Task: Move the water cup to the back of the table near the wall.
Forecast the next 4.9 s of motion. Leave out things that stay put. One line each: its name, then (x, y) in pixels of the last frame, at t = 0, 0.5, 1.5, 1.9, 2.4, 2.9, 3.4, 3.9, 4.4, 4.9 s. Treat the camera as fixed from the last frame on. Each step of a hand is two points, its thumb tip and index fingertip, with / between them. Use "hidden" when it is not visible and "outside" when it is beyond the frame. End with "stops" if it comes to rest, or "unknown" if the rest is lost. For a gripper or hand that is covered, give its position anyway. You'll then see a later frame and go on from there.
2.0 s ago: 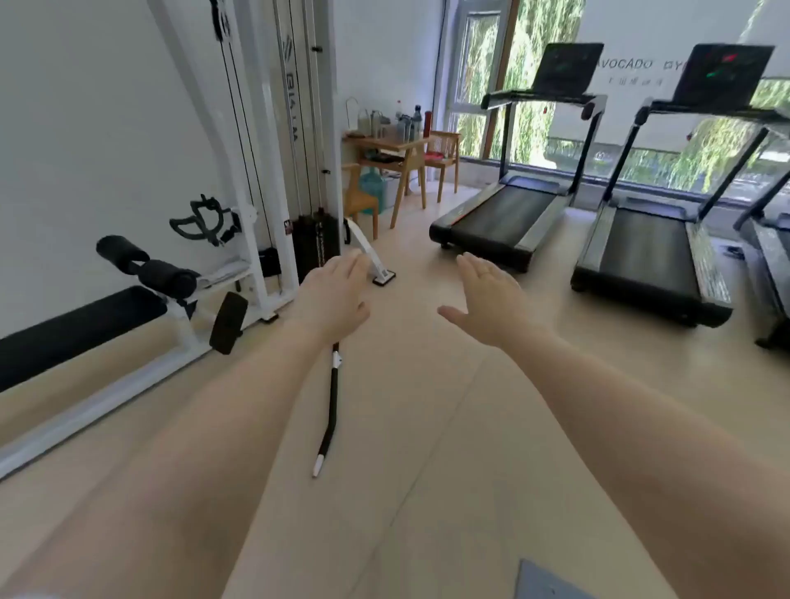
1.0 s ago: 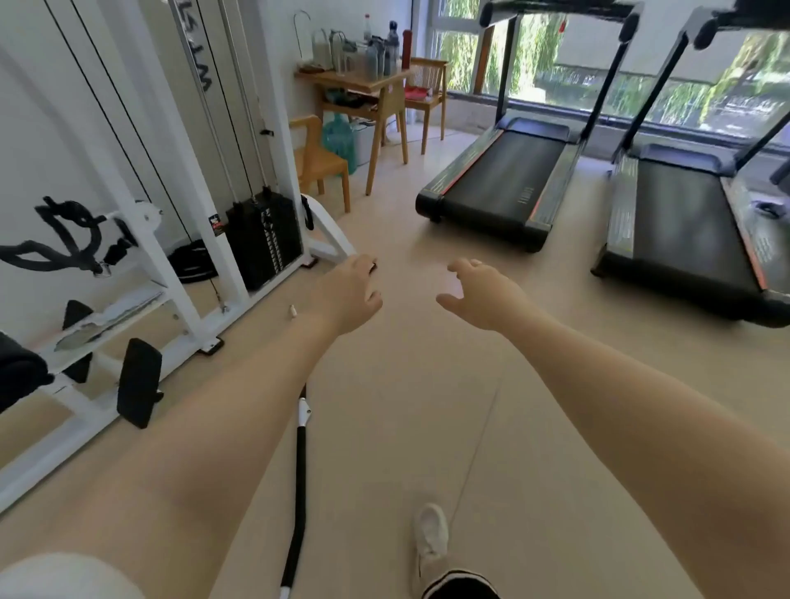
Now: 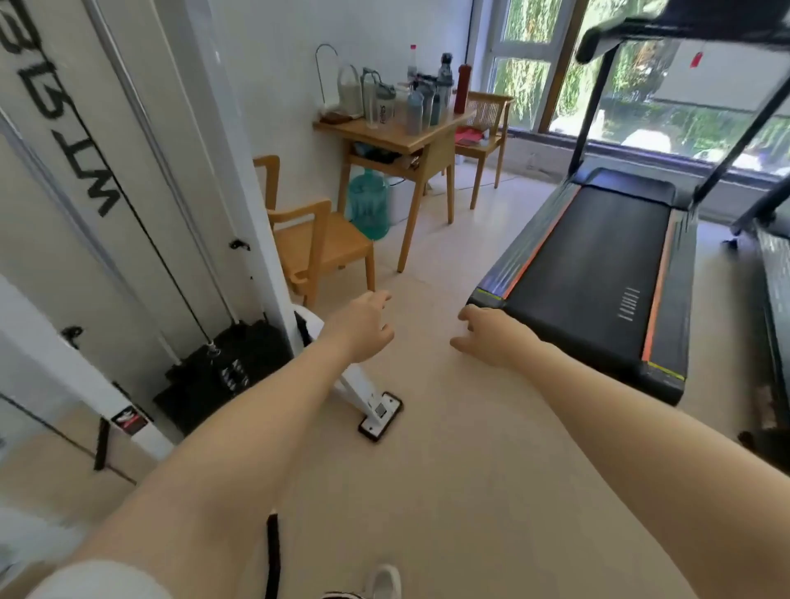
red thermos: (463, 89) (463, 89) (463, 89) (463, 89) (463, 89) (462, 87) (464, 81) (463, 20) (425, 16) (384, 11)
tall smoky bottle with black lid and strap: (443, 84) (443, 84) (443, 84) (443, 84) (443, 84) (440, 87) (438, 84) (436, 21) (401, 28) (357, 23)
left hand: (391, 320)/(389, 287) (436, 200)/(438, 186) (436, 86)/(435, 78) (469, 89)/(469, 82) (461, 41)/(460, 37) (453, 59)/(443, 46) (453, 53)/(444, 50) outside outside outside
right hand: (449, 335)/(460, 313) (471, 203)/(479, 198) (449, 105)/(454, 107) (477, 106)/(483, 108) (476, 67)/(475, 66) (466, 69)/(459, 62) (465, 64)/(462, 58) (464, 4)/outside outside outside

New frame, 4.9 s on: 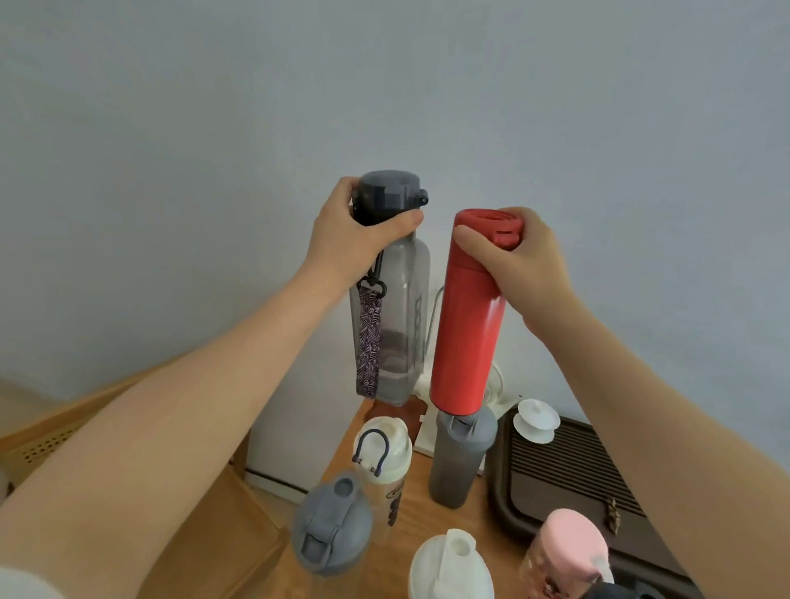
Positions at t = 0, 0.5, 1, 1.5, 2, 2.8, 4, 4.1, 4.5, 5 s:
red thermos: (472, 312) (399, 354) (383, 412) (381, 410) (393, 396) stops
tall smoky bottle with black lid and strap: (390, 294) (356, 347) (347, 388) (352, 391) (353, 393) (357, 395) (358, 370) stops
dark gray shaker with gray lid: (459, 455) (459, 455) (459, 455) (459, 455) (458, 433) (437, 415) (439, 406) stops
large black shaker: (617, 592) (617, 592) (617, 592) (617, 592) (617, 592) (617, 592) outside outside outside (664, 522)
left hand: (420, 213)/(388, 188) (385, 315)/(371, 291) (370, 368)/(370, 336) (374, 372)/(372, 339) (364, 407)/(349, 364) (357, 409)/(350, 394) outside/(713, 595) outside/(708, 590) outside outside/(738, 465)
right hand: (456, 226)/(479, 214) (380, 303)/(418, 298) (370, 384)/(400, 376) (370, 389)/(400, 361) (434, 398)/(488, 376) (415, 399)/(454, 394) outside outside outside outside

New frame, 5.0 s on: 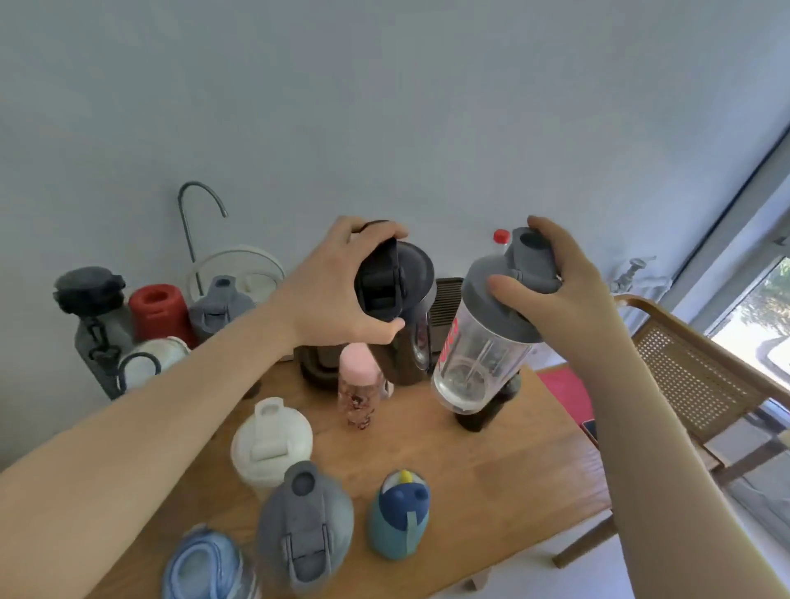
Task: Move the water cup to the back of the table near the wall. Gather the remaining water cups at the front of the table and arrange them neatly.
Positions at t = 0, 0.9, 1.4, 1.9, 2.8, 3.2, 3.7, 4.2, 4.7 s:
large black shaker: (397, 306) outside (33, 386) (59, 402) (67, 403) (62, 399) (81, 397) (90, 403) (90, 403)
clear shaker with gray lid: (494, 329) (206, 358) (220, 385) (203, 361) (207, 377) (231, 375) (243, 373) stops
bottle with white lid and navy loop: (153, 366) (153, 366) (153, 366) (152, 371) (172, 377) stops
left hand: (402, 326)/(410, 234) outside (57, 417)/(54, 343) (89, 418)/(70, 337) (87, 417)/(81, 353) (84, 402)/(89, 348) (106, 391)/(77, 338) (122, 351)/(72, 270) (108, 354)/(124, 307)
right hand: (490, 275)/(522, 210) (192, 332)/(222, 282) (199, 374)/(241, 317) (95, 390)/(156, 329) (188, 368)/(222, 313) (220, 405)/(236, 322) (197, 339)/(241, 283) (208, 308)/(231, 275) (161, 349)/(187, 319)

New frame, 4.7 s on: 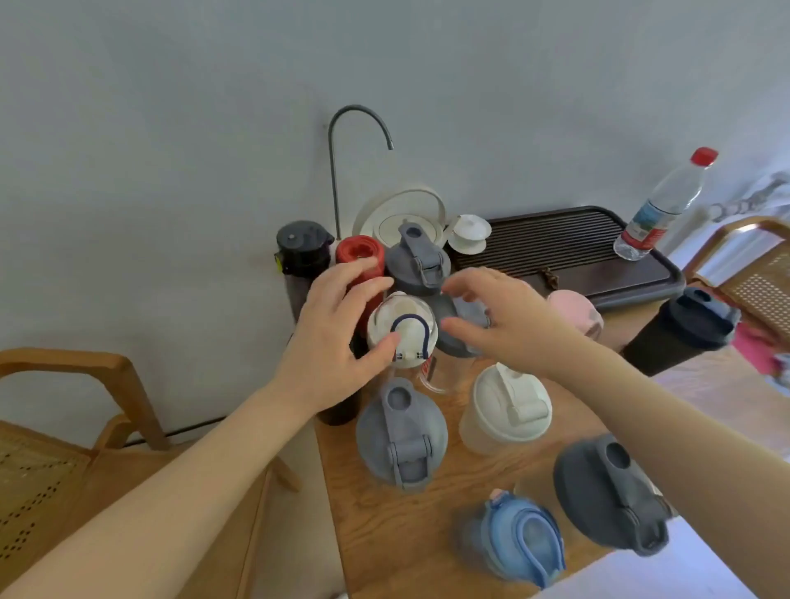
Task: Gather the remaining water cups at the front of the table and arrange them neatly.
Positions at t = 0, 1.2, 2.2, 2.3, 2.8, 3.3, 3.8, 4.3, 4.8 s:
clear shaker with gray lid and logo: (401, 437) (355, 441) (326, 442) (326, 442) (326, 442) (326, 442) (326, 442) (326, 442) (367, 454)
white shaker cup: (506, 409) (501, 411) (600, 402) stops
clear shaker with gray lid: (605, 494) (605, 494) (605, 494) (605, 484) (637, 441) (540, 411) (458, 433) (455, 431) (440, 431)
small black shaker: (680, 331) (680, 331) (680, 331) (680, 331) (680, 335) (745, 254) (556, 383) (498, 409) (502, 425)
left hand: (400, 330)/(389, 273) (382, 513)/(317, 408) (702, 594)/(649, 433) (697, 572)/(648, 430) (742, 488)/(647, 356) (594, 428)/(565, 322) (500, 467)/(467, 360) (501, 473)/(471, 361) (407, 522)/(424, 401)
right hand: (438, 320)/(440, 282) (483, 422)/(520, 361) (645, 350)/(655, 312) (689, 339)/(704, 302) (676, 336)/(703, 291) (747, 283)/outside (565, 414)/(571, 325) (489, 427)/(521, 383) (516, 451)/(481, 377)

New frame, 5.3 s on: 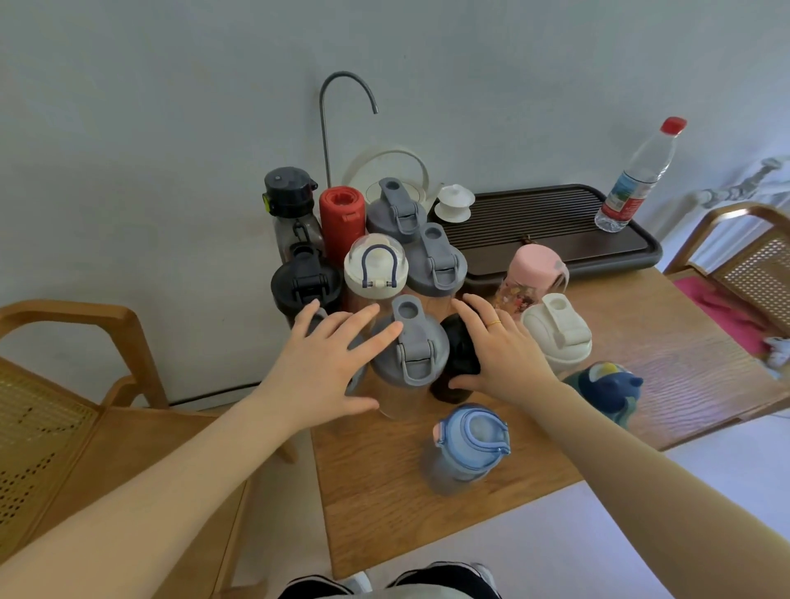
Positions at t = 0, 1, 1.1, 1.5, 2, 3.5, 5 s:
white shaker cup: (555, 335) (566, 346) (583, 341) (640, 327) (634, 326) (665, 299) (603, 310)
small black shaker: (457, 359) (467, 346) stops
clear bottle with light blue lid: (467, 447) (524, 430) (551, 404) (552, 352) (545, 336) (549, 326) (547, 332)
pink-lidded bottle: (531, 279) (531, 279) (531, 279) (531, 279) (528, 283) (478, 272) (478, 272)
small teal bottle with navy lid: (606, 393) (606, 393) (606, 393) (606, 393) (606, 393) (612, 358) (534, 284)
left hand: (368, 415)/(388, 323) (548, 441)/(522, 369) (578, 415)/(551, 346) (570, 353)/(554, 299) (554, 340)/(535, 284) (629, 355)/(609, 315) (557, 345)/(532, 286)
right hand: (448, 382)/(452, 296) (565, 370)/(535, 295) (581, 363)/(555, 284) (624, 350)/(602, 274) (538, 282)/(516, 242) (656, 326)/(609, 276) (590, 343)/(568, 281)

